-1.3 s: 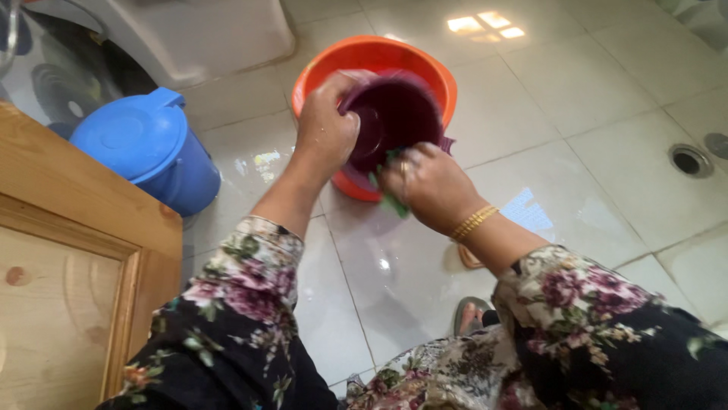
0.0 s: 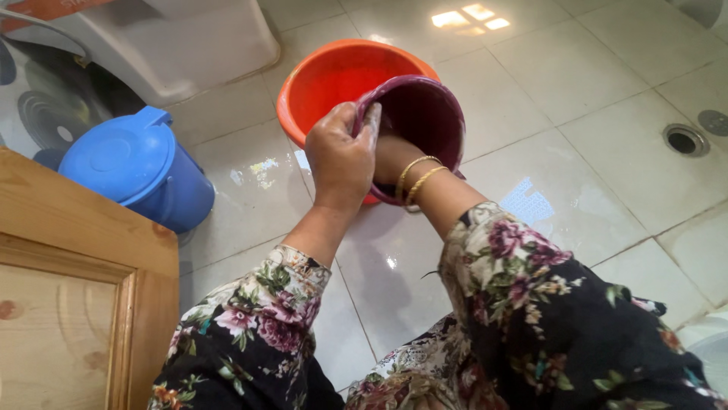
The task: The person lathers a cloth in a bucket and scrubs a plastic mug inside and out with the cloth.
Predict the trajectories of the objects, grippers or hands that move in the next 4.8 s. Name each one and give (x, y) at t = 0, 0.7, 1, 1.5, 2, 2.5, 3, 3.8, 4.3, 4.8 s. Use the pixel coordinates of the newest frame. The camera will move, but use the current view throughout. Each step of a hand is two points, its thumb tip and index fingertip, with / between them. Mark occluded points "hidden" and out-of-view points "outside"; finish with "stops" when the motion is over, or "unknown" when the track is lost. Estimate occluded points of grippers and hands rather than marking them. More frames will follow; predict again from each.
purple plastic mug: (409, 134) (388, 131) (389, 141) (383, 145) (378, 129) (373, 121) (365, 111) (376, 120) (386, 115) (384, 109)
left hand: (378, 110)/(369, 124) (352, 124)/(342, 152) (359, 118)/(345, 142) (358, 119)/(345, 138) (368, 110)/(351, 131) (385, 113)/(369, 126) (366, 85)/(351, 102) (381, 106)/(361, 112) (401, 122)/(373, 140) (405, 117)/(374, 131)
right hand: (357, 153)/(354, 144) (351, 161)/(353, 154) (344, 164)/(341, 157) (339, 166)/(334, 150) (333, 150)/(331, 126) (334, 143)/(326, 122) (313, 142)/(310, 132) (334, 152)/(333, 132) (347, 116)/(328, 118) (353, 111)/(339, 106)

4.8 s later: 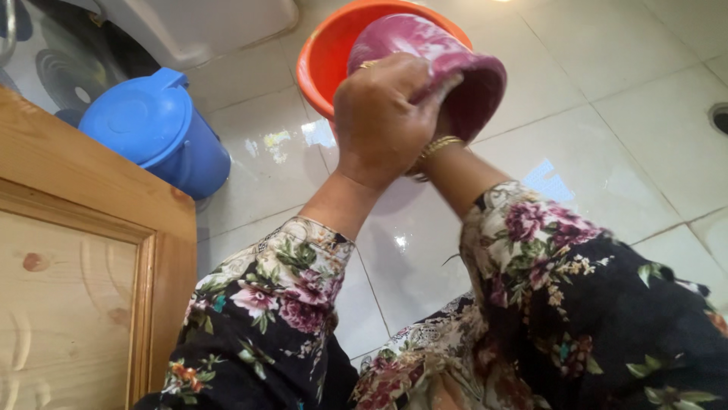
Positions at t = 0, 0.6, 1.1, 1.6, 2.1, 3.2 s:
purple plastic mug: (428, 77) (412, 105) (406, 93) (389, 84) (406, 76) (411, 102)
green scrubbing cloth: hidden hidden hidden (373, 169) (444, 57) (370, 152)
left hand: (451, 87)/(415, 102) (419, 72)/(386, 93) (404, 70)/(382, 85) (374, 48)/(342, 70) (422, 87)/(400, 103) (365, 55)/(388, 49)
right hand: (388, 82)/(373, 76) (342, 118)/(333, 103) (349, 133)/(340, 106) (381, 157)/(372, 147) (408, 47)/(407, 71) (355, 169)/(362, 131)

